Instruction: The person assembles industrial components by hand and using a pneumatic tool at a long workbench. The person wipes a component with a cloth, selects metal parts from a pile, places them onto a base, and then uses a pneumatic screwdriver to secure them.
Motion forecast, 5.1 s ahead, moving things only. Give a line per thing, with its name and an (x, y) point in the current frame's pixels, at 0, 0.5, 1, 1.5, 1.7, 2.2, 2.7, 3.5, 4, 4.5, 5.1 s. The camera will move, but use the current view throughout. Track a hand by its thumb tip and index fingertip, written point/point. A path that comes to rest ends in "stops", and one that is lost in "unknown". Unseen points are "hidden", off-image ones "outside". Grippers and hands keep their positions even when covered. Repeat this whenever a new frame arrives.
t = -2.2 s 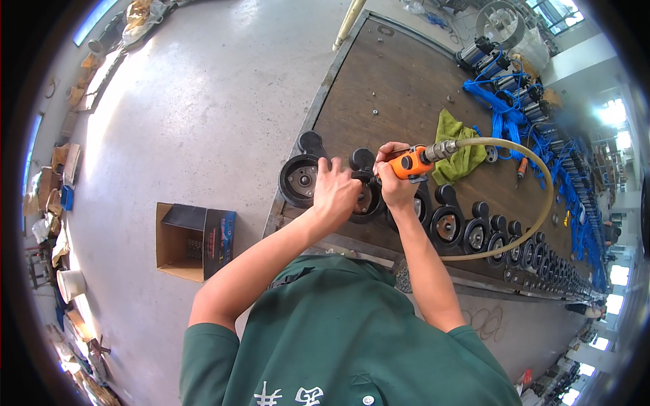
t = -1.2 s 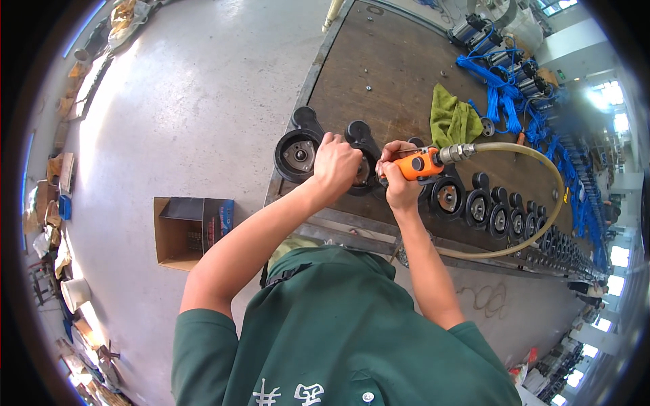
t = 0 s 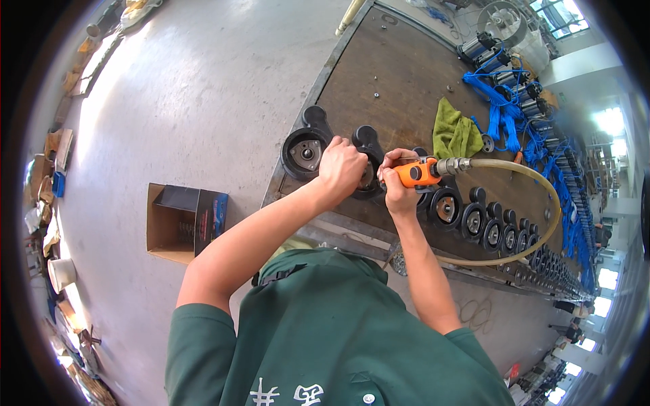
orange pneumatic screwdriver: (417, 173) (406, 175) (406, 154) (401, 146) (397, 148) (403, 149) (399, 144) (390, 145) (389, 146) (376, 144) (385, 146)
left hand: (356, 178)/(352, 170) (355, 173)/(352, 168) (353, 180)/(338, 181) (352, 178)/(341, 181) stops
right hand: (385, 168)/(391, 155) (375, 172)/(379, 158) (374, 151)/(378, 136) (368, 147)/(371, 133) (365, 149)/(367, 134) (370, 147)/(372, 133) (366, 146)/(369, 132) (359, 148)/(362, 134) (356, 149)/(359, 136) (347, 152)/(347, 138) (353, 150)/(355, 139)

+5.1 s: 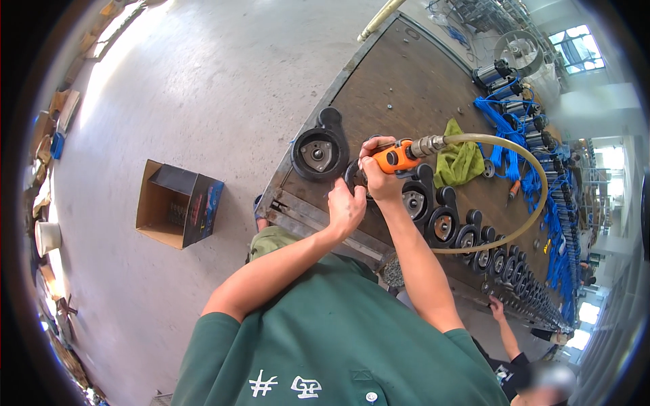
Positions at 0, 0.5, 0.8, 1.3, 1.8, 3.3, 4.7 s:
orange pneumatic screwdriver: (396, 157) (416, 174) (427, 188) (415, 195) (416, 189) (446, 183) (446, 168)
small metal screwdriver bit: hidden hidden hidden hidden hidden (385, 188) (387, 171)
left hand: (357, 186)/(347, 184) (356, 184)/(345, 182) (355, 186)/(344, 185) (355, 186)/(346, 186) (356, 187)/(345, 184) (382, 194)/(377, 191) (379, 169)/(375, 163)
right hand: (365, 157)/(368, 146) (384, 166)/(386, 151) (398, 176)/(400, 165) (387, 185)/(387, 175) (388, 182)/(396, 166) (420, 171)/(427, 156) (419, 156)/(428, 145)

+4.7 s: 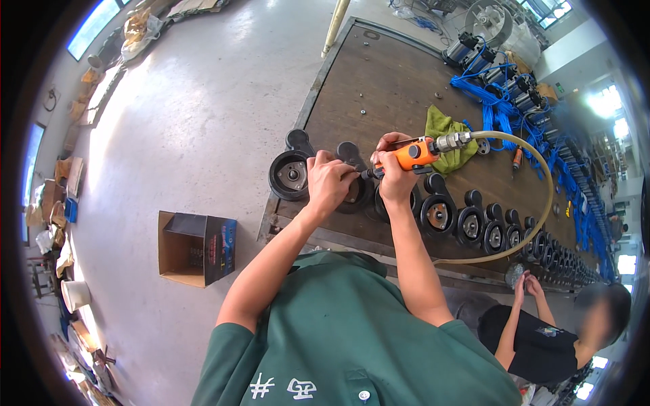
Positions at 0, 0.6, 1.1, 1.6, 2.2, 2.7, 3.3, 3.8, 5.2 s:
orange pneumatic screwdriver: (412, 155) (411, 157) (411, 155) (408, 149) (381, 151) (380, 151) (361, 216) (348, 257) (285, 283)
small metal screwdriver bit: (360, 175) hidden hidden (361, 170) hidden hidden hidden (294, 271) (252, 337)
left hand: (356, 175)/(351, 170) (353, 175)/(349, 170) (354, 175)/(350, 172) (357, 177)/(355, 175) (355, 180)/(353, 178) (355, 177)/(352, 177) (346, 216)/(341, 207) (271, 283)/(271, 277) (244, 339)/(248, 333)
right hand: (382, 151)/(388, 138) (383, 151)/(389, 141) (383, 151)/(388, 139) (376, 146)/(382, 133) (353, 152)/(355, 141) (355, 151)/(356, 142) (390, 209)/(384, 192) (335, 246)/(324, 245) (247, 345)/(256, 344)

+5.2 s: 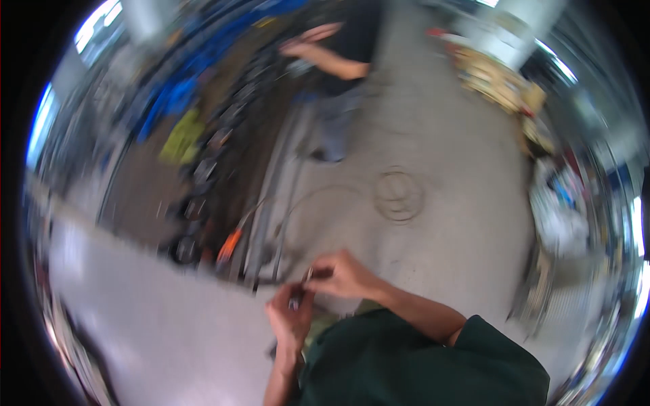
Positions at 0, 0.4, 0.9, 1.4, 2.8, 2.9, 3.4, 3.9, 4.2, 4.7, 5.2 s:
small metal screwdriver bit: (303, 282) (463, 279) (511, 247) (547, 207) (523, 92) (515, 94) (480, 75) (448, 62) (436, 46) (436, 39) (436, 32)
small clear plastic bag: hidden hidden hidden hidden hidden hidden (435, 50) (435, 50) (435, 50) (431, 53) (436, 36)
left hand: (311, 291)/(304, 288) (459, 280)/(458, 281) (509, 248)/(505, 247) (546, 206)/(544, 205) (523, 93)/(523, 94) (514, 93)/(514, 94) (445, 71)/(444, 71) (450, 62)/(448, 63) (438, 47)/(437, 48) (441, 36)/(440, 36) (437, 32)/(439, 33)
right hand: (309, 286)/(310, 278) (471, 276)/(465, 274) (515, 247)/(515, 249) (549, 209)/(549, 210) (539, 117)/(539, 119) (533, 119)/(533, 121) (501, 74)/(501, 76) (478, 70)/(479, 72) (463, 63)/(463, 64) (432, 56)/(433, 57) (437, 39)/(437, 41)

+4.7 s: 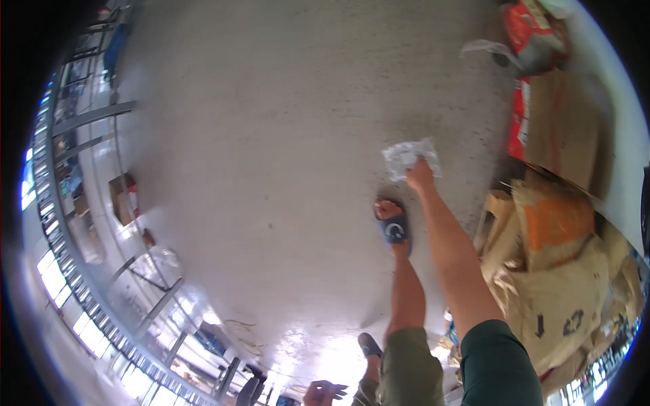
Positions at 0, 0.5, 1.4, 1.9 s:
small metal screwdriver bit: (303, 392) (303, 385) outside outside
small clear plastic bag: (410, 159) (355, 310) outside outside
left hand: (335, 385)/(333, 381) (308, 385)/(317, 389) outside outside
right hand: (415, 169)/(423, 163) (363, 308)/(368, 304) outside outside

